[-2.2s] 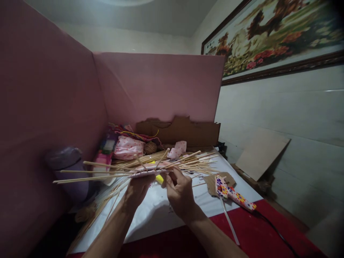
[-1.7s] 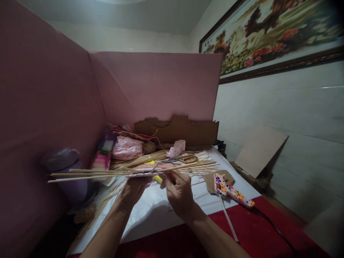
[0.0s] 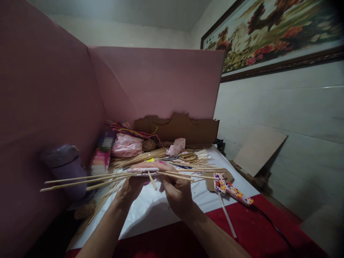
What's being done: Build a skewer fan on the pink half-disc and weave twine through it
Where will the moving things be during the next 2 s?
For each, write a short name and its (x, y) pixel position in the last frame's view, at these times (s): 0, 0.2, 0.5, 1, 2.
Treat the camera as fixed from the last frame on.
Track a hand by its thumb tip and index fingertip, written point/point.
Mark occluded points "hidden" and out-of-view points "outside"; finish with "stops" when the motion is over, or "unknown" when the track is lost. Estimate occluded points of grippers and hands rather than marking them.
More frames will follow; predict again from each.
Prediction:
left hand: (156, 173)/(159, 166) (156, 173)/(159, 167) (156, 173)/(160, 166) (155, 170)/(159, 162) (152, 167)/(154, 160)
right hand: (159, 175)/(152, 170) (160, 176)/(152, 169) (160, 174)/(156, 168) (162, 179)/(157, 171) (226, 185)/(221, 178)

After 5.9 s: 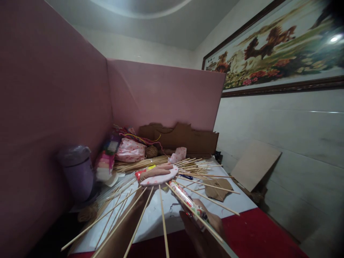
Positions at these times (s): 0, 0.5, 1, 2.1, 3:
pink half-disc with skewer fan: (159, 177) (157, 174) (155, 172) stops
floral hot glue gun: hidden hidden (226, 179) (227, 194) (227, 194)
left hand: (157, 180)/(163, 169) (164, 177)/(167, 170) (165, 175)/(166, 168) (165, 174)/(166, 168) (162, 174)/(164, 166)

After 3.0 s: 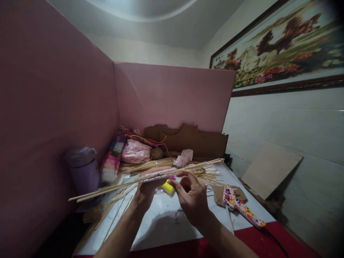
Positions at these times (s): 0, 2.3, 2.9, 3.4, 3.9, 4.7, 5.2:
pink half-disc with skewer fan: (157, 176) (162, 181) (163, 182) (163, 182) (164, 181) (167, 180) (168, 180)
left hand: (166, 179)/(169, 170) (168, 179)/(179, 179) (170, 179)/(180, 178) unknown
right hand: (173, 179)/(176, 178) (175, 188)/(169, 184) (175, 185)/(169, 180) (175, 186)/(168, 180) (175, 184)/(169, 179) (178, 181)/(173, 176) (178, 183)/(172, 184)

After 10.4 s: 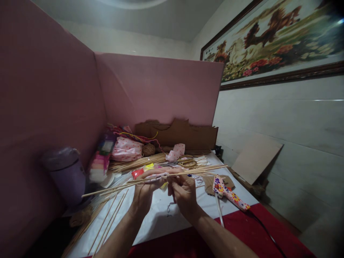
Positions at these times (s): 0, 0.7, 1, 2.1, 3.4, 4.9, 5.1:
right hand: (166, 177)/(163, 173) (166, 176)/(163, 173) (167, 176)/(163, 173) (167, 178)/(162, 175) (172, 181)/(165, 176) stops

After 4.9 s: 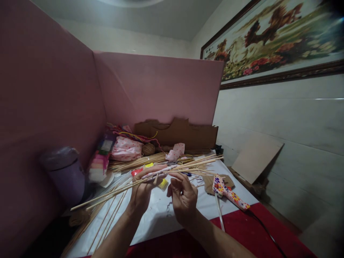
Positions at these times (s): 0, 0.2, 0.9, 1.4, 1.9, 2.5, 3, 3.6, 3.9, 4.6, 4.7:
pink half-disc with skewer fan: (156, 173) (157, 173) (158, 169) (159, 169) (156, 170) (153, 167) (148, 163) (198, 147) (203, 142) (171, 161) (170, 162)
left hand: (162, 176)/(164, 170) (161, 177)/(164, 170) (162, 178)/(161, 169) (161, 177)/(161, 170) (160, 171)/(161, 165) (155, 171)/(156, 163) (145, 164)/(142, 161) (175, 177)/(174, 167) (174, 179)/(175, 180) (158, 162)/(160, 162) (157, 163)/(159, 162)
right hand: (173, 181)/(167, 174) (171, 182)/(166, 174) (170, 177)/(164, 176) (170, 176)/(162, 178) (170, 176)/(165, 172) (170, 178)/(171, 178) (164, 182)/(161, 173) (188, 158)/(193, 149) (189, 149)/(188, 149) (171, 161)/(168, 177) (173, 161)/(168, 180)

